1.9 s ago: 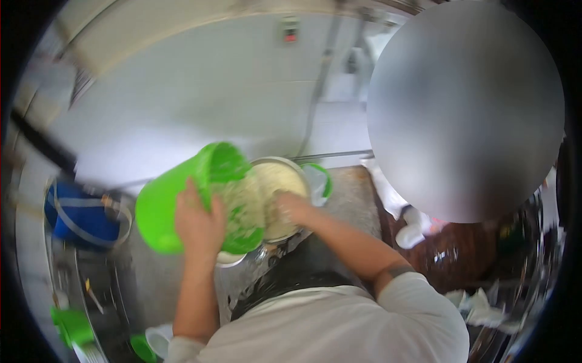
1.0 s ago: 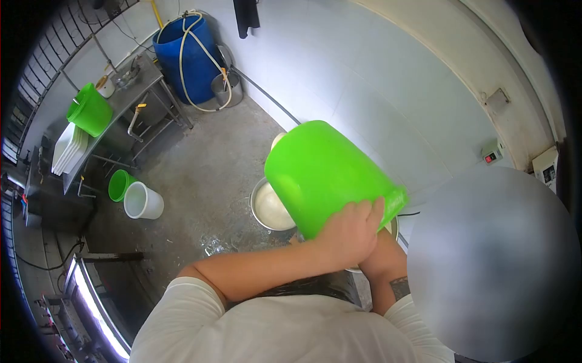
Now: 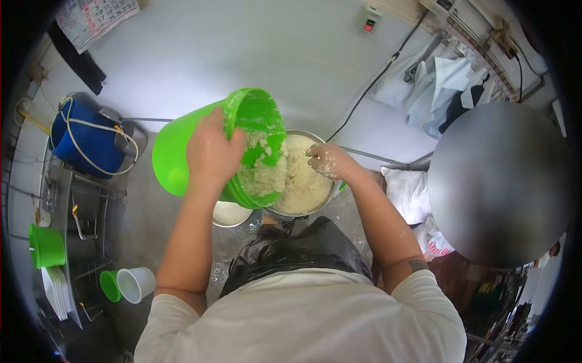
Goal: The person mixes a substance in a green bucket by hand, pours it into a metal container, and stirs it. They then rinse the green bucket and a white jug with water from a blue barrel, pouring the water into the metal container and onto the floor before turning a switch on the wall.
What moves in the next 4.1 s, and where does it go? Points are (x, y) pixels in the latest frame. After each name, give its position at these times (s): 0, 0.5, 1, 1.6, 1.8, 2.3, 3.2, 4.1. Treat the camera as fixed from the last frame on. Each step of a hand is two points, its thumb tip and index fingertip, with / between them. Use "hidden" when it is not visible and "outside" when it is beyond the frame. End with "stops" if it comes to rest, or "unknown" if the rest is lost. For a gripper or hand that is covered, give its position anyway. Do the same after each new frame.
green plastic bucket: (220, 150) (222, 155) (219, 160) (205, 152) (207, 151) (199, 162) (205, 165) (246, 165)
left hand: (237, 126)/(218, 105) (244, 151)/(223, 124) (280, 192)/(266, 153) (241, 137)/(221, 112) (266, 163)/(246, 132) (271, 173)/(251, 137) (255, 153)/(230, 126) (261, 137)/(233, 116)
right hand: (311, 161)/(309, 152) (289, 165)/(290, 161) (222, 176)/(223, 171) (290, 171)/(295, 162) (241, 152)/(240, 148) (217, 169)/(218, 165) (247, 188)/(246, 183) (252, 181)/(249, 173)

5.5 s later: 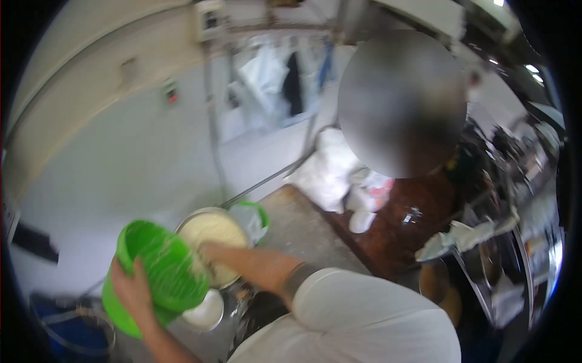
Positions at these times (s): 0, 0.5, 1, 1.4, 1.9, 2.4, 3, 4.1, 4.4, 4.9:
green plastic bucket: (155, 277) (160, 296) (188, 341) outside outside outside (237, 357) (251, 342) (245, 342) (240, 354)
left hand: (134, 259)/(115, 254) (147, 296)/(128, 290) outside outside outside outside outside (249, 352)/(245, 354) (243, 354)/(246, 359) outside
right hand: (203, 261)/(199, 254) (213, 235)/(213, 234) (368, 265)/(372, 264) (370, 267)/(371, 267) (229, 262)/(224, 248) (216, 330)/(181, 217) (304, 256)/(311, 253) (258, 221)/(257, 224) (302, 243)/(295, 241) (243, 233)/(239, 223)

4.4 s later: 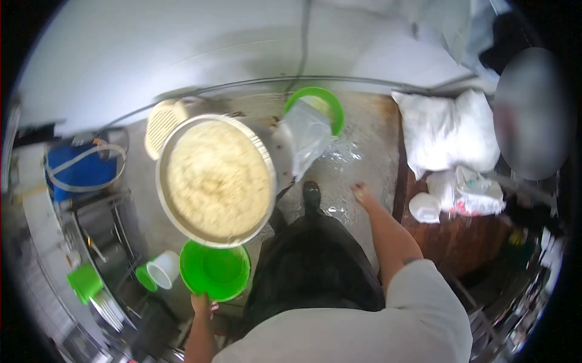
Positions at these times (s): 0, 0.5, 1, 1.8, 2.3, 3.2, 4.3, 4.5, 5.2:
green plastic bucket: (215, 270) (220, 256) (219, 261) (212, 256) (217, 260) (223, 270) (223, 255) (229, 242) (233, 235)
left hand: (204, 285)/(205, 287) (206, 288)/(210, 288) (202, 294)/(206, 294) (199, 293)/(201, 292) (205, 298)/(207, 298) (210, 303)/(213, 304) (204, 296)/(204, 294) (209, 283)/(209, 280) (216, 267)/(218, 269)
right hand: (355, 191)/(350, 184) (255, 228)/(260, 203) (177, 333)/(159, 296) (194, 214)/(218, 198) (197, 218)/(216, 207) (192, 211)/(207, 199) (268, 262)/(271, 254) (362, 256)/(364, 251) (397, 276)/(392, 279)

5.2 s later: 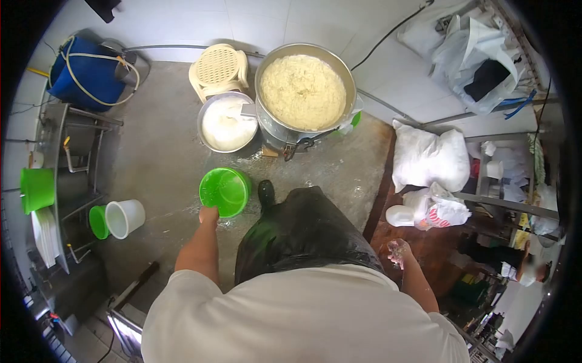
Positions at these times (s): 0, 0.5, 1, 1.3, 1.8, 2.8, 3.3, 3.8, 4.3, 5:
white plastic jug scoop: (399, 216) (399, 216) (396, 216) (366, 207) (291, 290) outside outside outside outside outside
left hand: (214, 203)/(212, 209) (266, 239)/(258, 240) (311, 251)/(301, 251) (339, 254)/(326, 251) (308, 322)/(299, 318) outside outside outside outside outside
right hand: (394, 237)/(389, 241) (398, 241)/(395, 243) (408, 211)/(403, 214) (382, 210)/(380, 210) (340, 282)/(341, 277) (243, 314)/(245, 315) (238, 336)/(238, 336) (251, 344)/(252, 344) (283, 348)/(285, 346) (307, 297)/(314, 296)

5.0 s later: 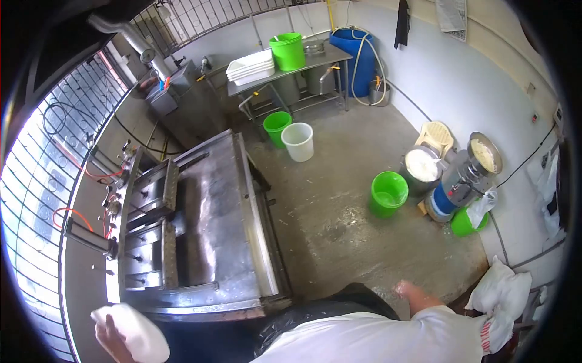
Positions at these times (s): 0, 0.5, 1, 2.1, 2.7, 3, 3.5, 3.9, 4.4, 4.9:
green plastic bucket: (388, 193) (388, 193) (388, 193) (388, 193) (373, 177) (384, 148) (392, 143) (419, 151) (468, 123) (481, 104)
white plastic jug scoop: (135, 334) (313, 187) (361, 159) (368, 182) (361, 177) (312, 147) (229, 153) stops
left hand: (109, 314)/(111, 316) (305, 183)/(301, 181) (376, 156)/(367, 154) (387, 176)/(381, 177) (380, 170)/(372, 171) (302, 135)/(300, 138) (219, 145)/(210, 144) (328, 144)/(330, 145) (472, 96)/(465, 95) (501, 106)/(497, 103)
right hand: (393, 287)/(397, 292) (402, 243)/(403, 246) (393, 200)/(395, 205) (371, 193)/(371, 195) (387, 182)/(390, 181) (399, 151)/(400, 151) (408, 147)/(411, 150) (440, 161)/(442, 165) (478, 143)/(473, 146) (480, 158)/(491, 163)

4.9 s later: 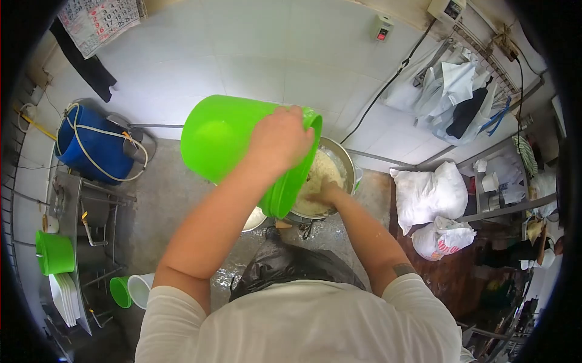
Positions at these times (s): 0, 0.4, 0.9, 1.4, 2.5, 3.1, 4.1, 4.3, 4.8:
green plastic bucket: (250, 150) (261, 133) (265, 131) (237, 161) (218, 310) (198, 243) (393, 244) (390, 238) (395, 192)
left hand: (308, 128)/(290, 120) (337, 126)/(325, 119) (334, 121)/(328, 116) (258, 122)/(239, 120) (204, 318)/(211, 320) (182, 266)/(184, 269) (258, 264)/(246, 258) (231, 305)/(227, 305) (266, 261)/(255, 258)
right hand: (309, 195)/(329, 172) (315, 197)/(315, 181) (323, 183)/(324, 175) (290, 180)/(286, 158) (312, 203)/(305, 185) (307, 167)/(302, 162) (395, 253)/(394, 253) (393, 245)/(390, 247) (380, 218)/(378, 219)

